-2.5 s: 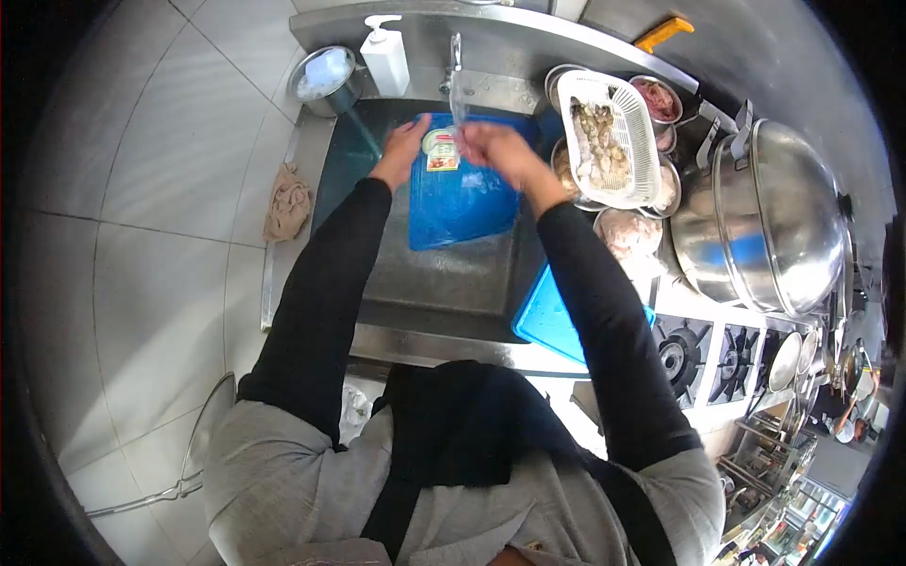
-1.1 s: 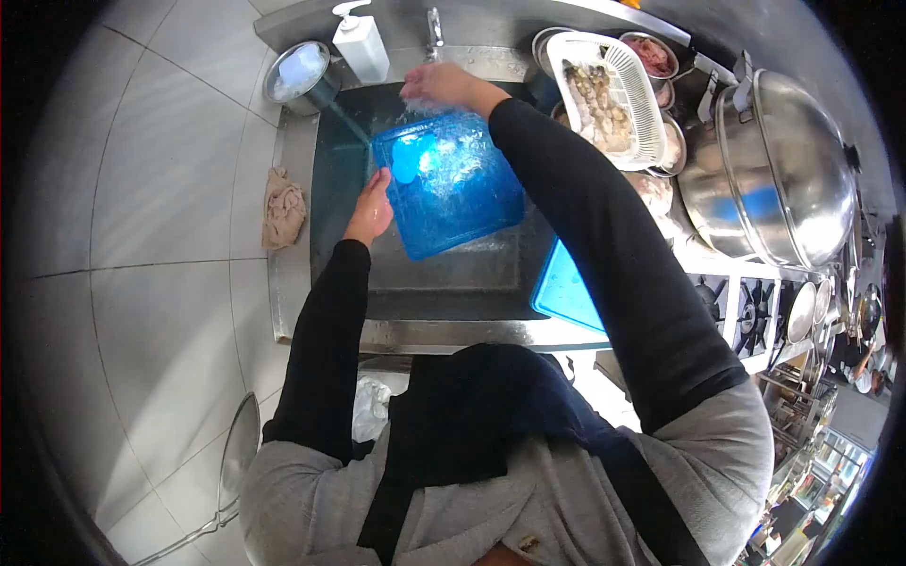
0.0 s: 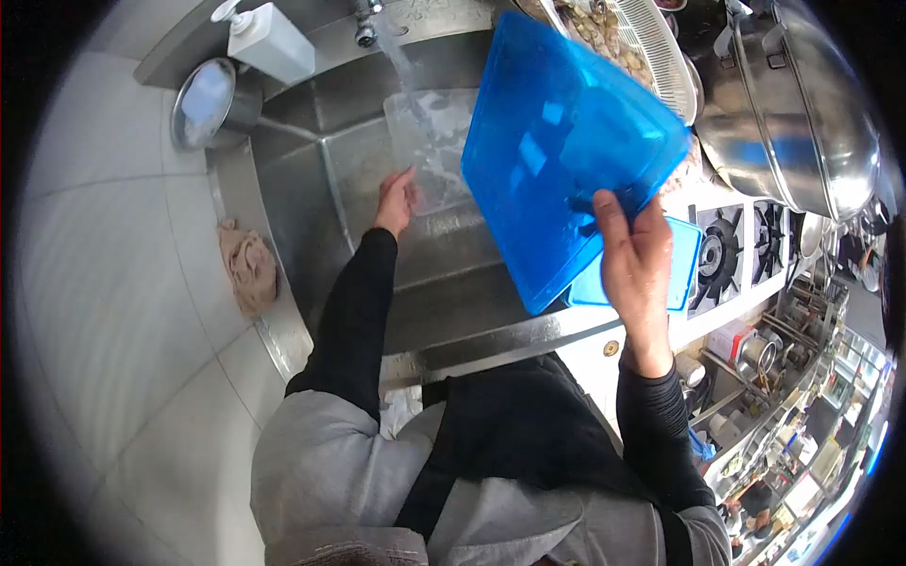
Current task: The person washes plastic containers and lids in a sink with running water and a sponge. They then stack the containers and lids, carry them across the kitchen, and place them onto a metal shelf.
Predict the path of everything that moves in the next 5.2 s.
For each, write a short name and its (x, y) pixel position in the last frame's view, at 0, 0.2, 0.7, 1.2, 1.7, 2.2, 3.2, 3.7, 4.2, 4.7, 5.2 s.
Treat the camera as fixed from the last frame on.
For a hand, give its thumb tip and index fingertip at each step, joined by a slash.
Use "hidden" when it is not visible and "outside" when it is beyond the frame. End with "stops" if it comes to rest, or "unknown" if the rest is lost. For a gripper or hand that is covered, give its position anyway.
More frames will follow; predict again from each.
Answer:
large translucent blue lid with sticker: (563, 153) (657, 203) (739, 242) (853, 318) (843, 375) (830, 295) (841, 272) (836, 243) (828, 241) (830, 236) (850, 261)
clear plastic container: (442, 153) (446, 163) (441, 194) (437, 151) (441, 149) (450, 145) (381, 191) (207, 217) (145, 274) (143, 246) (180, 232)
left hand: (414, 167)/(411, 172) (437, 149)/(428, 154) (409, 235)/(391, 235) (401, 201)/(398, 194) (435, 116)/(432, 101) (319, 186)/(327, 141) (333, 255)/(319, 241) (198, 368)/(161, 356) (187, 399)/(162, 402) (203, 370)/(195, 359) (210, 362)/(187, 375)
right hand: (606, 194)/(610, 183) (705, 227)/(698, 211) (793, 314)/(802, 281) (838, 368)/(845, 340) (818, 403)/(823, 384) (813, 379)/(822, 358) (835, 386)/(851, 362) (835, 358)/(847, 321) (829, 348)/(834, 316) (826, 344)/(834, 309) (832, 344)/(837, 325)

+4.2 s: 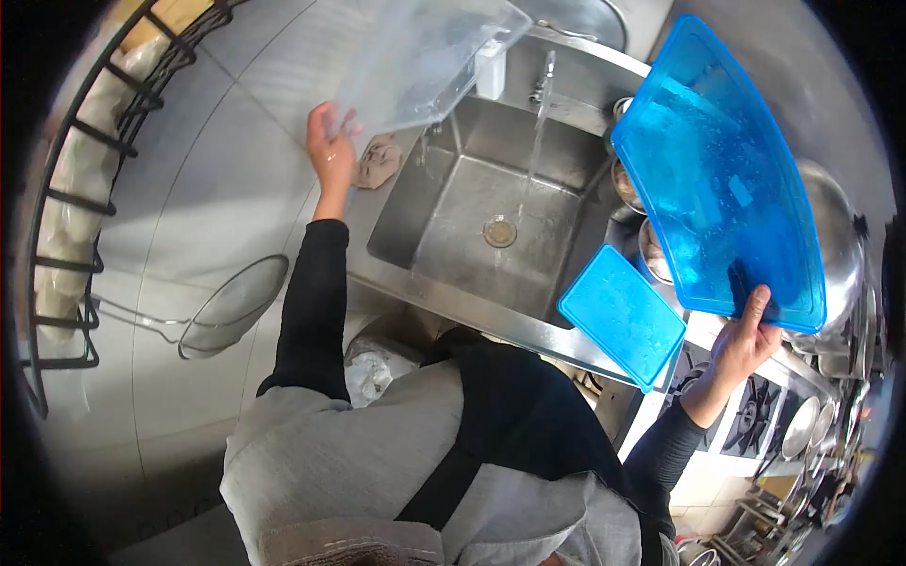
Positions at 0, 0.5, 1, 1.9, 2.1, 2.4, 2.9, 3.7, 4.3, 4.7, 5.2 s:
large translucent blue lid with sticker: (725, 184) (744, 199) (769, 218) (720, 292) (726, 314) (722, 338) hidden (719, 439) (731, 470) (746, 496) (747, 499)
clear plastic container: (425, 59) (412, 60) (422, 78) (721, 299) (732, 319) (737, 338) (720, 404) hidden hidden (738, 478) (746, 495)
left hand: (345, 118)/(334, 104) (353, 130)/(350, 127) (348, 140)/(335, 128) (621, 262)/(634, 265) (640, 281)/(652, 279) (654, 307)/(662, 285) (674, 323)/(674, 318) unknown
right hand: (764, 292)/(767, 277) (768, 309)/(774, 292) (775, 312)/(778, 299) (769, 332)/(762, 318) (774, 360)/(765, 347) (774, 380)/(766, 378) unknown

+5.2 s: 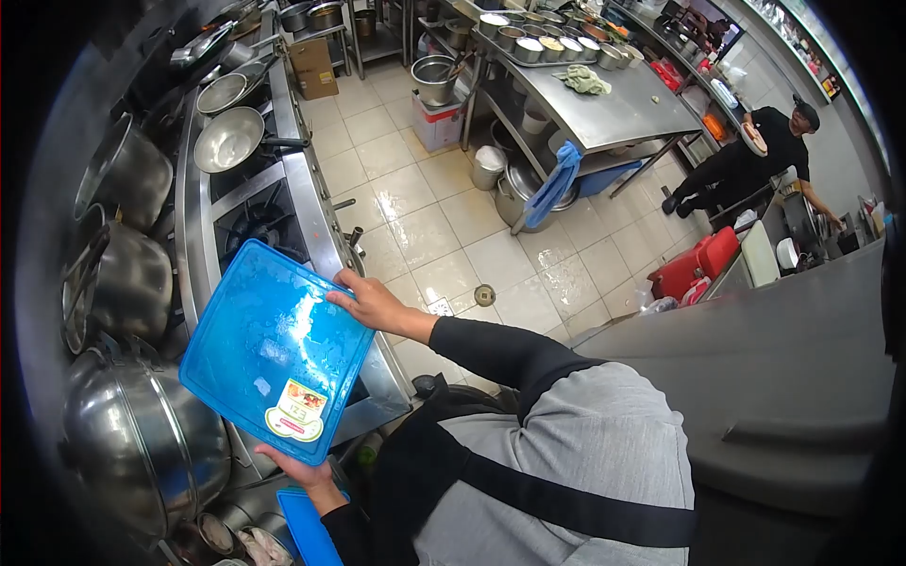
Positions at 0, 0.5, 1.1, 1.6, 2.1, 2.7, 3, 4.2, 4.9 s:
large translucent blue lid with sticker: (279, 350) (281, 351) (294, 342) (318, 340) (308, 335) (308, 328) stops
clear plastic container: (279, 357) (277, 346) (293, 348) (318, 346) (311, 340) (313, 330) stops
left hand: (254, 450)/(264, 408) (257, 432)/(275, 393) (256, 422)/(274, 405) (284, 429)/(271, 417) (184, 387)/(190, 370) outside outside outside outside
right hand: (331, 295)/(340, 287) (347, 289)/(352, 284) (358, 289)/(364, 288) (350, 209)/(346, 236) (342, 292)/(329, 253) (279, 366)/(281, 345) outside (312, 489)/(318, 484) (319, 516)/(333, 500)

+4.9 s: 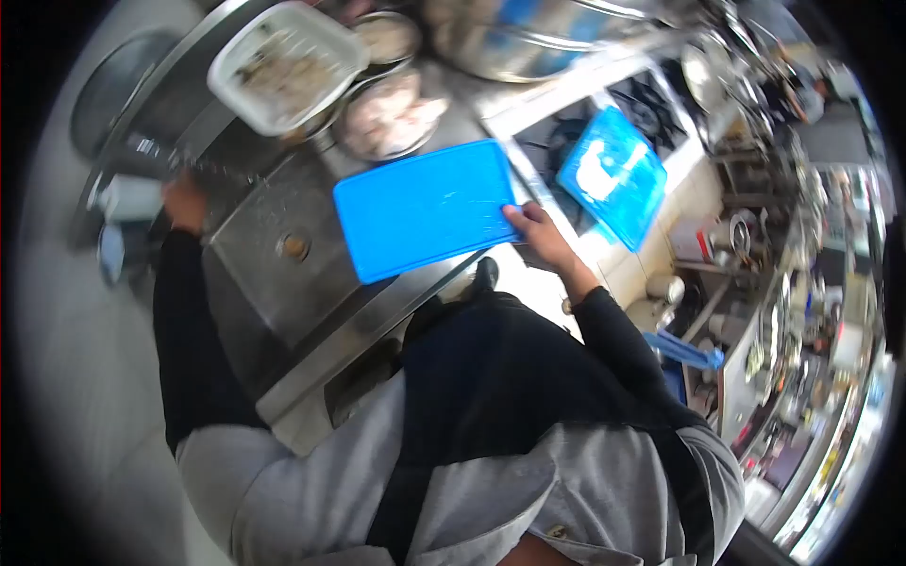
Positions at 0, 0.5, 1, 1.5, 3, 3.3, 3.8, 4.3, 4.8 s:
large translucent blue lid with sticker: (613, 177) (613, 177) (611, 167) (708, 223) (682, 476) (673, 523) (686, 517) (691, 506) (695, 494)
clear plastic container: (610, 181) (610, 181) (608, 168) (706, 222) (681, 473) (672, 521) (685, 509) (689, 504) (693, 494)
small rectangular container with opaque blue lid: (428, 209) (624, 199) (633, 194) (696, 267) (670, 480) (648, 541) (663, 530) (689, 509) (700, 490)
chrome faucet handle: (177, 163) (208, 141) hidden hidden hidden hidden hidden hidden hidden
left hand: (188, 193)/(184, 183) (316, 228)/(322, 233) (606, 157)/(584, 163) (716, 216)/(707, 208) (736, 416)/(738, 419) (707, 457)/(704, 453) (724, 471)/(723, 471) (742, 432)/(752, 421) (741, 429)/(753, 412)
right hand: (506, 209)/(507, 221) (673, 238)/(660, 230) (664, 239)/(645, 231) (710, 314)/(701, 302) (681, 490)/(673, 488) (675, 536)/(664, 539) (689, 525)/(678, 526) (693, 514)/(688, 514) (702, 496)/(697, 504)

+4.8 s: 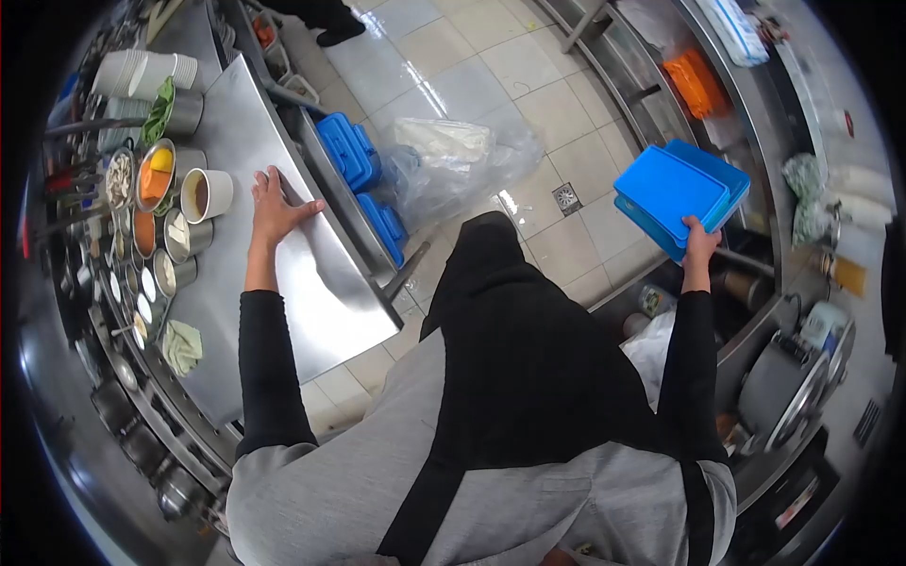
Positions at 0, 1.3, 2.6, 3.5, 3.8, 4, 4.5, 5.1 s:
clear plastic container: (682, 204) outside hidden hidden hidden hidden hidden hidden
small rectangular container with opaque blue lid: (671, 195) outside hidden hidden hidden hidden hidden hidden
left hand: (320, 206)/(268, 168) outside unknown
right hand: (688, 216)/(715, 223) outside unknown

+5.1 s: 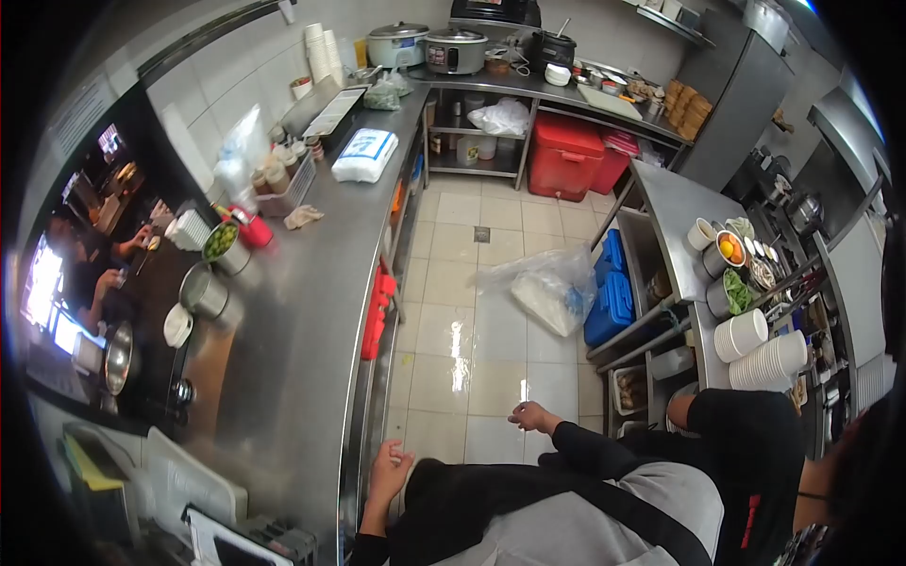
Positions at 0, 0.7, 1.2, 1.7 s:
left hand: (411, 456)/(401, 444) (444, 216)/(446, 212) (440, 183)/(440, 186) (483, 139)/(481, 141)
right hand: (507, 418)/(515, 421) (520, 381)/(523, 380) (540, 213)/(550, 210) (578, 190)/(587, 192)

